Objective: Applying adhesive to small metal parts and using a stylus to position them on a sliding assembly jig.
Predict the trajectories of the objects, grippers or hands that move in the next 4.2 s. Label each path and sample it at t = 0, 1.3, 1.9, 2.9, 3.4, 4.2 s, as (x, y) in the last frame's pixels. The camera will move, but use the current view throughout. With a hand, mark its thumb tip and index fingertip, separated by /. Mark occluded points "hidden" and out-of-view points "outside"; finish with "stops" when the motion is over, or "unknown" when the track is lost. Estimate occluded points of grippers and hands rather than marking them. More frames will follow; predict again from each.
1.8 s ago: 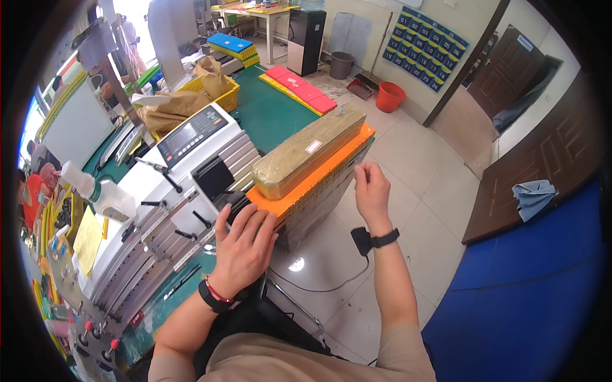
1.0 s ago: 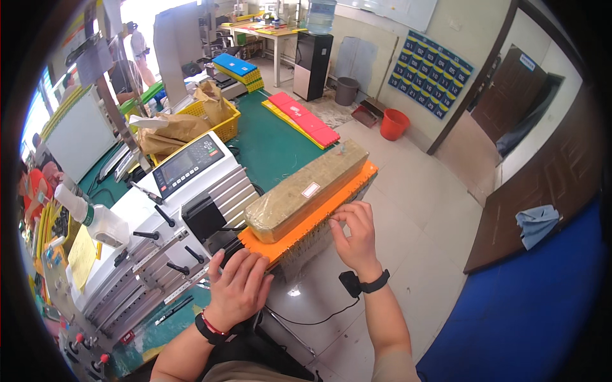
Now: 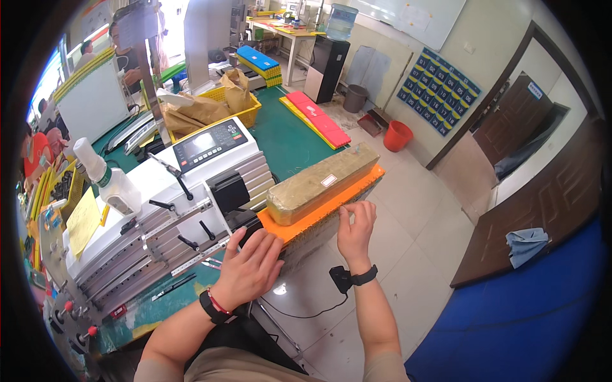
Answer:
thin fishing line with small hook: hidden (196, 332) (215, 273) (157, 324) (107, 322) (113, 313)
left hand: (277, 264)/(279, 240) (192, 334)/(187, 331) (207, 301)/(211, 295) (131, 349)/(130, 349) (112, 329)/(99, 322) (112, 324)/(110, 326)
right hand: (340, 210)/(343, 210) (202, 335)/(204, 334) (230, 246)/(236, 251) (202, 275)/(202, 280) (115, 323)/(108, 317) (119, 302)/(122, 299)

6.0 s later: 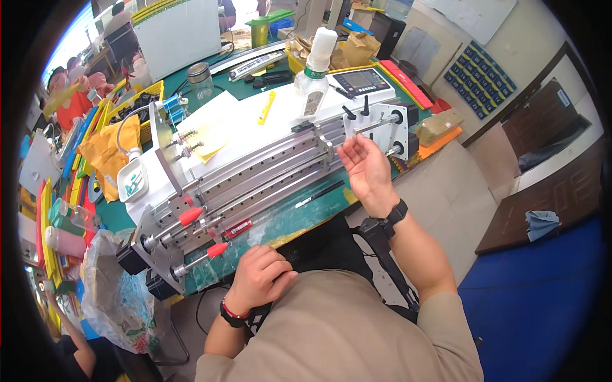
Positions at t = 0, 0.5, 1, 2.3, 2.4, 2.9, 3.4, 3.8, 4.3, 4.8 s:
thin fishing line with small hook: hidden hidden (346, 225) (422, 209) (422, 209) (419, 209) (419, 207) (416, 212) stops
left hand: (293, 273)/(286, 269) (245, 221)/(226, 231) (345, 233)/(340, 226) (426, 211)/(423, 208) (425, 212)/(422, 208) (422, 211)/(420, 208) (422, 206)/(416, 207) (419, 211)/(416, 210) (420, 216)/(420, 214) (420, 216)/(420, 213)
right hand: (359, 137)/(356, 138) (340, 166)/(344, 175) (346, 232)/(350, 229) (419, 212)/(418, 214) (420, 212)/(417, 215) (418, 211)/(417, 215) (417, 211)/(420, 207) (415, 215)/(417, 212) (418, 220)/(417, 220) (418, 217)/(416, 218)

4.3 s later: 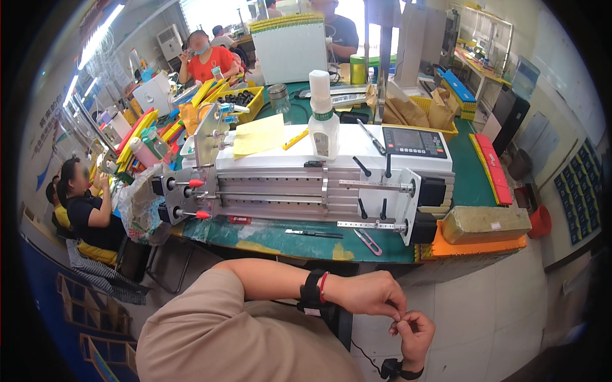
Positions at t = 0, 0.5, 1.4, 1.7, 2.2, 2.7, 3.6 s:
left hand: (394, 319)/(397, 317) (394, 318)/(398, 316) (394, 315)/(396, 311) (395, 314)/(397, 309) (393, 314)/(395, 309) (394, 315)/(396, 309) (399, 299)/(412, 287)
right hand: (399, 323)/(399, 322) (402, 320)/(400, 320) (398, 316)/(402, 315) (399, 314)/(403, 314) (397, 315)/(401, 314) (397, 315)/(402, 314) (432, 307)/(431, 310)

